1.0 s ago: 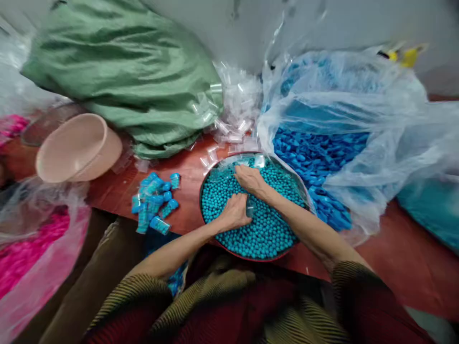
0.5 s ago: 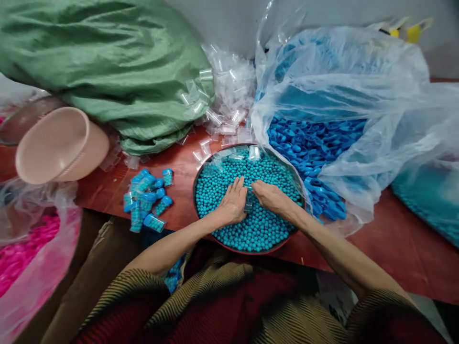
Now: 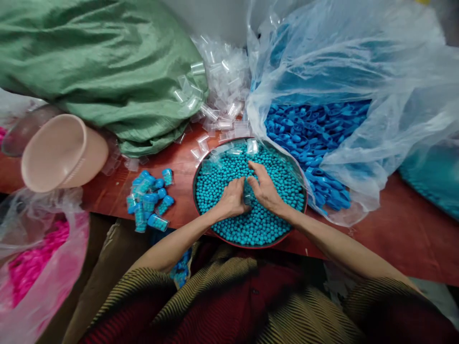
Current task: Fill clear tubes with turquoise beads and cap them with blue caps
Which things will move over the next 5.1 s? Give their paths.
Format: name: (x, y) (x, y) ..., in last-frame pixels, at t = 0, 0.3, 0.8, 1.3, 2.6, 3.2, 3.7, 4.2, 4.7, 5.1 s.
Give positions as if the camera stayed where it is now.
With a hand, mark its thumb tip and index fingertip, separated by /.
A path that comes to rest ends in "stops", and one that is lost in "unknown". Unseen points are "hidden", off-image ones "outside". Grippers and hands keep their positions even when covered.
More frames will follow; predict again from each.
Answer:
left hand: (249, 206)/(247, 180) (250, 207)/(247, 183) (245, 206)/(244, 185) (248, 210)/(249, 187) (247, 203)/(244, 173) (237, 204)/(233, 172) (240, 205)/(233, 172) (242, 201)/(231, 171) (250, 187)/(239, 164) (256, 190)/(233, 163)
right hand: (246, 177)/(242, 164) (230, 189)/(225, 178) (210, 169)/(207, 168) (247, 182)/(242, 179) (252, 202)/(248, 196) (258, 167)/(253, 165) (256, 152)/(253, 150) (249, 150)/(248, 160) (243, 164)/(236, 167) (259, 159)/(257, 160)

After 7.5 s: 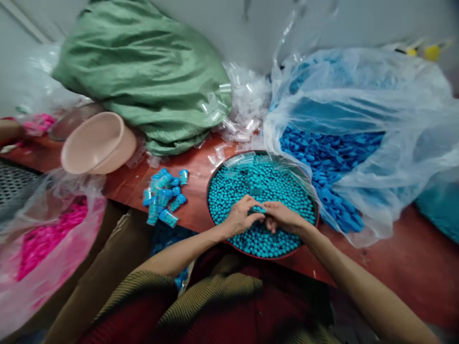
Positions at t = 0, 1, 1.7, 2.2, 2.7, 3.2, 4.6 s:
handful of blue rubber caps: hidden hidden hidden (329, 146) (293, 155) (286, 173) (281, 175)
left hand: (264, 215)/(264, 210) (259, 208)/(258, 203) (257, 208)/(256, 202) (257, 207)/(255, 202) (259, 209)/(258, 203) stops
right hand: (259, 208)/(261, 215) (318, 149)/(316, 145) (296, 153)/(292, 153) (326, 139)/(322, 141) (297, 150)/(295, 147) (296, 172)/(295, 159) (303, 167)/(303, 173)

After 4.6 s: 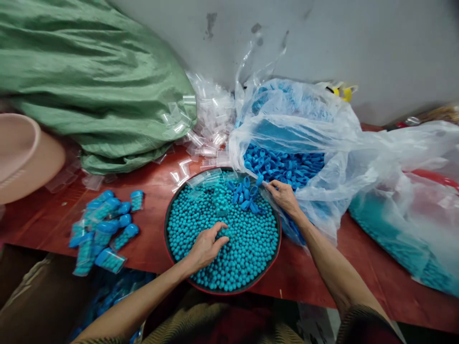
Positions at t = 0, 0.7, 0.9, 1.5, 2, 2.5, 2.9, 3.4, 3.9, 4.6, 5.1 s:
blue rubber cap: hidden hidden hidden hidden hidden hidden (243, 202) (227, 225) (228, 226) (229, 230) (225, 227)
left hand: (226, 237)/(228, 229) (226, 237)/(228, 229) (226, 236)/(228, 228) (227, 235)/(228, 227) (226, 234)/(228, 226) (226, 238)/(229, 230) (225, 237)/(228, 228) (226, 235)/(226, 227) (228, 236)/(228, 219) (227, 238)/(228, 226) (228, 237)/(228, 222)
right hand: (266, 185)/(267, 190) (270, 181)/(266, 182) (257, 173)/(250, 173) (259, 186)/(258, 188) (245, 223)/(239, 218) (249, 214)/(247, 214) (242, 210)/(243, 211) (234, 231)/(225, 223) (231, 229)/(230, 227) (238, 230)/(234, 218) (216, 253)/(223, 220)

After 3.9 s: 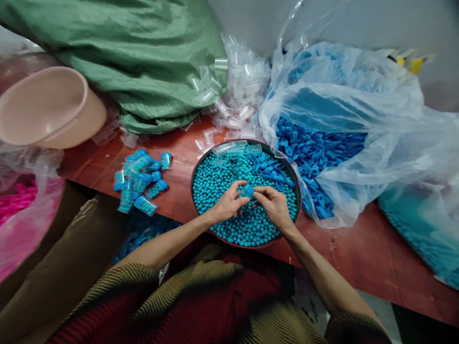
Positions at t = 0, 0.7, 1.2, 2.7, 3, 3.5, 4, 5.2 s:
clear tube of turquoise beads: (244, 194) (245, 198) (242, 197) (157, 199) stops
clear tube of turquoise beads: hidden hidden hidden (246, 178) (244, 179) (246, 183) (246, 186) (245, 190)
blue rubber cap: (248, 191) (250, 195) (244, 193) (152, 196) stops
blue rubber cap: hidden hidden hidden hidden (260, 177) (253, 180) (250, 182) (255, 186)
left hand: (249, 199)/(248, 185) (248, 200)/(249, 191) (249, 198)/(250, 187) (249, 183)/(247, 179) (247, 183)/(247, 179) (250, 187)/(250, 180) (251, 189)/(252, 176) (247, 194)/(250, 182)
right hand: (253, 193)/(250, 192) (259, 195)/(255, 184) (235, 213)/(245, 184) (263, 179)/(259, 174) (263, 184)/(257, 177) (257, 185)/(251, 178) (256, 186)/(252, 185) (261, 188)/(257, 189)

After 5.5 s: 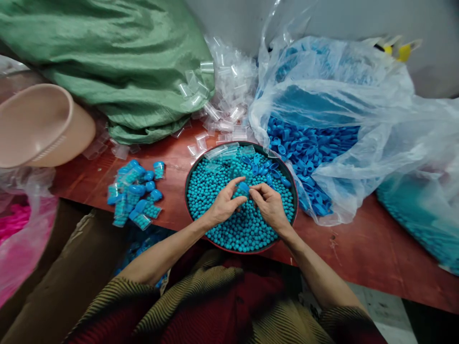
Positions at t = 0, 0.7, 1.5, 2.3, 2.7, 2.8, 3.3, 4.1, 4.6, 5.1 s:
clear tube of turquoise beads: (241, 192) (239, 198) (227, 200) (167, 192) stops
blue rubber cap: (244, 188) (241, 194) (226, 195) (166, 187) stops
blue rubber cap: hidden hidden hidden hidden hidden hidden (271, 183) (263, 181) (254, 182) (253, 184)
left hand: (246, 199)/(246, 179) (243, 202)/(243, 189) (229, 198)/(231, 191) (247, 182)/(243, 175) (260, 184)/(254, 177) (262, 185)/(255, 179) (257, 182)/(256, 180) (262, 183)/(258, 186) (256, 190)/(259, 183) (257, 192)/(259, 182)
right hand: (250, 191)/(247, 194) (250, 194)/(248, 178) (224, 215)/(228, 191) (265, 191)/(254, 183) (268, 200)/(266, 202) (269, 200)/(269, 204) (269, 188)/(271, 187) (262, 182)/(258, 175) (260, 182)/(253, 177) (259, 183)/(252, 180)

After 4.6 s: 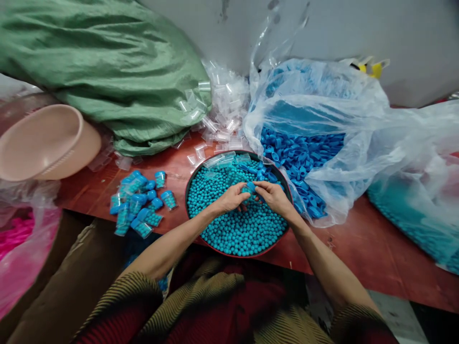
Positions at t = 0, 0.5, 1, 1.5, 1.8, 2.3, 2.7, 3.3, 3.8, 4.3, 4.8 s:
clear tube of turquoise beads: (247, 192) (247, 193) (246, 197) (244, 195) (245, 196) (243, 198) (243, 200) (237, 201) (185, 197) (167, 202) (167, 202)
blue rubber cap: (250, 187) (249, 189) (247, 193) (247, 192) (246, 192) (243, 194) (244, 195) (238, 197) (187, 194) (166, 197) (166, 197)
left hand: (252, 195)/(255, 189) (253, 196)/(255, 187) (249, 198)/(250, 190) (249, 201)/(248, 186) (250, 200)/(250, 186) (249, 199)/(247, 190) (249, 202)/(246, 189) (245, 202)/(244, 197) (189, 198)/(189, 187) (209, 193)/(210, 184) (236, 187)/(234, 179)
right hand: (256, 187)/(249, 183) (255, 188)/(248, 185) (254, 197)/(247, 195) (245, 200)/(244, 183) (236, 213)/(244, 183) (235, 215)/(242, 187) (249, 192)/(242, 191) (231, 217)/(237, 195) (247, 181)/(244, 175) (250, 174)/(252, 176) (246, 187)/(247, 181)

